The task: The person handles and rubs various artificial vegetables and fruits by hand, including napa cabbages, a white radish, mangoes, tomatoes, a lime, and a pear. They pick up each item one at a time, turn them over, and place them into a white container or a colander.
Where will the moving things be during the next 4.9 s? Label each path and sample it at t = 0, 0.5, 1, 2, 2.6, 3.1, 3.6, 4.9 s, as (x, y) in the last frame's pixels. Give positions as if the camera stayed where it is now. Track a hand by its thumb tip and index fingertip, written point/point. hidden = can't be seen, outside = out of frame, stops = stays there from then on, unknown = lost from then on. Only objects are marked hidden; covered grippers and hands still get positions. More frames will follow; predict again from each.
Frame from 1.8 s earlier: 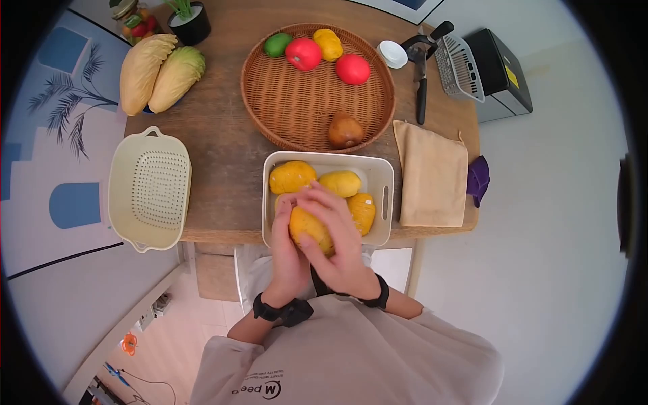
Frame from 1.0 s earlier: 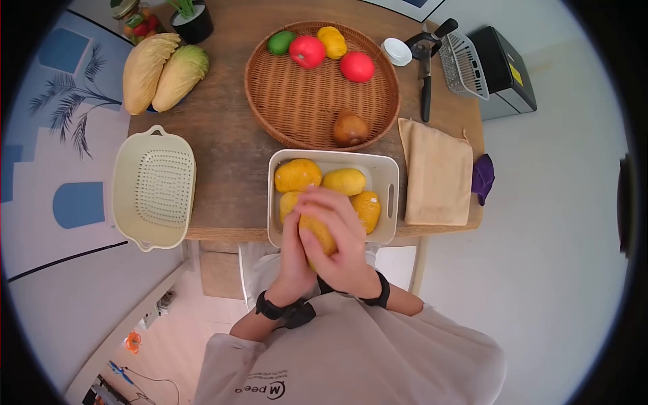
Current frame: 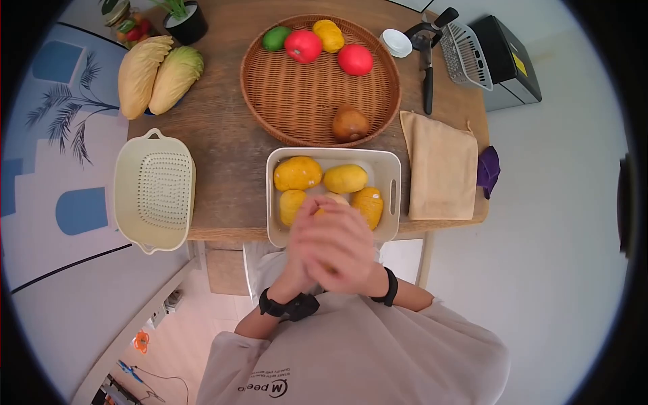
large speckled yellow mango: (324, 235) (326, 243) (330, 240) (326, 242) (331, 231) (327, 245) (313, 243) (316, 219)
left hand: (309, 216)/(329, 205) (303, 219)/(322, 206) (308, 219)/(326, 207) (299, 212)/(327, 214) (298, 205)/(326, 195) (307, 203)/(341, 217) (298, 197)/(318, 206) (296, 203)/(326, 185)
right hand: (312, 248)/(302, 243) (317, 242)/(309, 231) (319, 231)/(310, 222) (324, 241)/(319, 223) (316, 236)/(318, 213) (317, 293)/(311, 272) (309, 282)/(300, 274) (304, 260)/(294, 243)

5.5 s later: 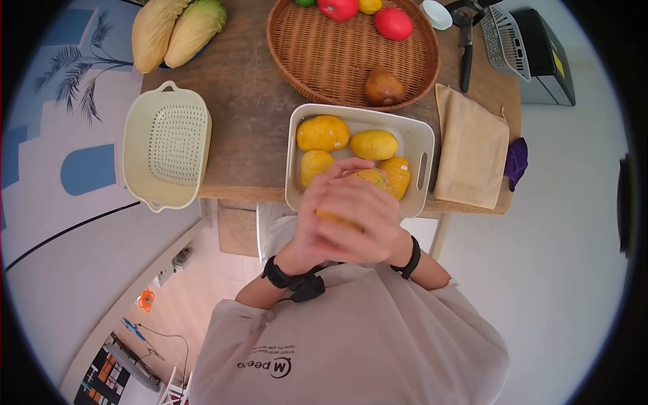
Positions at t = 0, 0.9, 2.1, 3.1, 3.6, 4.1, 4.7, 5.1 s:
large speckled yellow mango: (350, 199) (351, 202) (361, 185) (338, 193) (356, 192) (367, 196) (335, 160) (338, 162)
left hand: (337, 176)/(370, 164) (333, 168)/(355, 154) (324, 163)/(355, 147) (303, 153)/(323, 147) (326, 151)/(353, 150) (352, 169)/(366, 163) (357, 173)/(362, 150) (358, 181)/(362, 163)
right hand: (327, 235)/(319, 220) (347, 200)/(343, 188) (361, 184)/(363, 162) (327, 221)/(326, 184) (366, 210)/(362, 199) (381, 168)/(379, 153) (415, 75)/(417, 45) (377, 44)/(373, 17)

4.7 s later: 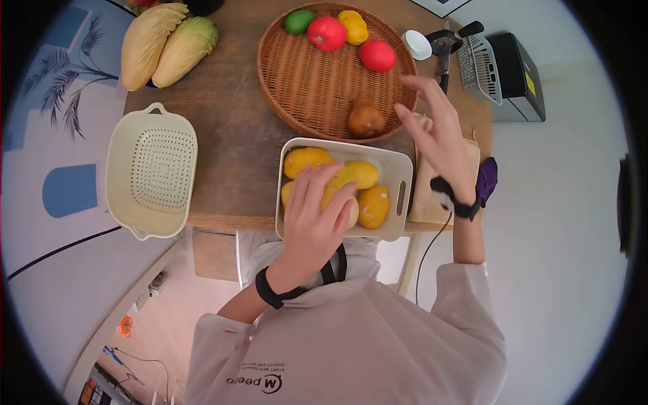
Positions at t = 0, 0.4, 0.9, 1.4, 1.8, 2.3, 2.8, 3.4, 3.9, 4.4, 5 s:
red tomato: (377, 56) (370, 64) (431, 187) (367, 236) (368, 247) (362, 245) (371, 243) (372, 253) (374, 249) (363, 265) (367, 245)
left hand: (345, 205)/(351, 185) (345, 212)/(351, 196) (387, 193)/(405, 188) (369, 195)/(390, 213) (366, 198)/(381, 212) (360, 203)/(379, 211) (366, 212)/(387, 224) (359, 201)/(383, 213) (348, 202)/(370, 215) (354, 200)/(376, 216) (354, 196)/(377, 211)
right hand: (401, 114)/(405, 85) (361, 76)/(360, 49) (412, 202)/(441, 168) (358, 262)/(356, 257) (364, 273)/(362, 254) (356, 271)/(353, 256) (362, 278)/(356, 273) (361, 285)/(356, 273) (388, 257)/(365, 240) (346, 297)/(347, 293) (347, 290)/(349, 278)

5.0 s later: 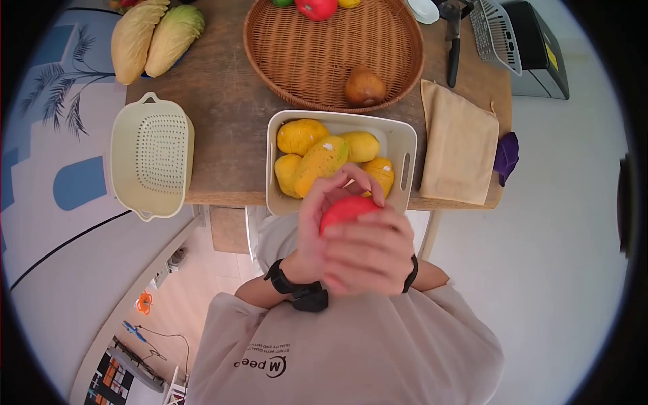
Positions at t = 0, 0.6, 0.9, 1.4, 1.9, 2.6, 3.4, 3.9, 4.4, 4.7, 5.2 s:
red tomato: (351, 225) (360, 226) (365, 220) (344, 214) (359, 213) (350, 255) (349, 239) (356, 221) (348, 219) (348, 228) (345, 235)
left hand: (337, 170)/(363, 187) (340, 173)/(362, 186) (340, 176)/(368, 186) (339, 191)/(376, 181) (335, 177)/(374, 183) (333, 171)/(367, 182) (327, 173)/(375, 186) (327, 174)/(361, 179) (328, 168)/(346, 183) (331, 170)/(355, 183) (335, 168)/(353, 186)
right hand: (329, 273)/(329, 261) (343, 256)/(340, 242) (351, 216)/(358, 206) (340, 234)/(333, 224) (330, 219)/(327, 206) (331, 299)/(335, 293) (339, 279)/(339, 272) (341, 240)/(333, 233) (326, 276)/(313, 269) (324, 282)/(318, 280) (315, 285)/(307, 283)

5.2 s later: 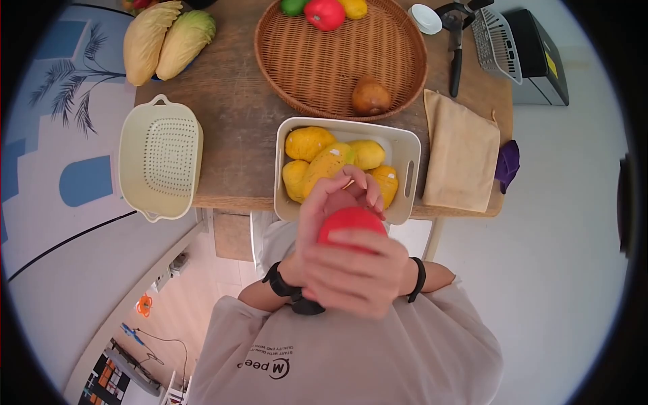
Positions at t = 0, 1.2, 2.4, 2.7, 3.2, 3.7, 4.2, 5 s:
red tomato: (352, 237) (356, 210) (349, 226) (351, 239) (353, 221) (342, 235) (367, 207) (357, 229)
left hand: (343, 172)/(360, 189) (335, 175)/(371, 179) (323, 170)/(356, 182) (326, 172)/(360, 190) (331, 172)/(355, 187) (337, 174)/(372, 173) (327, 177)/(362, 169) (344, 180)/(387, 171)
right hand: (322, 286)/(315, 283) (330, 284)/(318, 271) (332, 243)/(330, 231) (336, 294)/(332, 291) (325, 249)/(324, 233) (318, 288)/(309, 273) (355, 225)/(345, 201) (359, 228)/(357, 210)

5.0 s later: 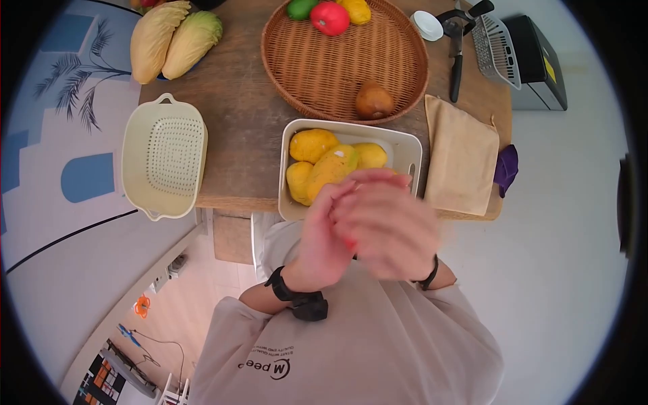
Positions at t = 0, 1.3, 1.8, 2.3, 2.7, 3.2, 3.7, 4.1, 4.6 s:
red tomato: (362, 228) (367, 212) (363, 228) (382, 217) (364, 228) (372, 219) (363, 219) (356, 235) (355, 239)
left hand: (350, 180)/(391, 172) (340, 175)/(381, 167) (330, 188)/(378, 184) (349, 187)/(385, 178) (349, 177)/(397, 161) (332, 186)/(373, 172) (341, 185)/(380, 178) (329, 172)/(358, 143) (331, 174)/(364, 175)
right hand: (364, 227)/(361, 210) (371, 225)/(362, 199) (369, 221)/(374, 191) (361, 223)/(371, 205) (354, 250)/(344, 232) (367, 224)/(358, 193) (347, 260)/(339, 244) (338, 283)/(330, 280) (329, 277)/(324, 269)

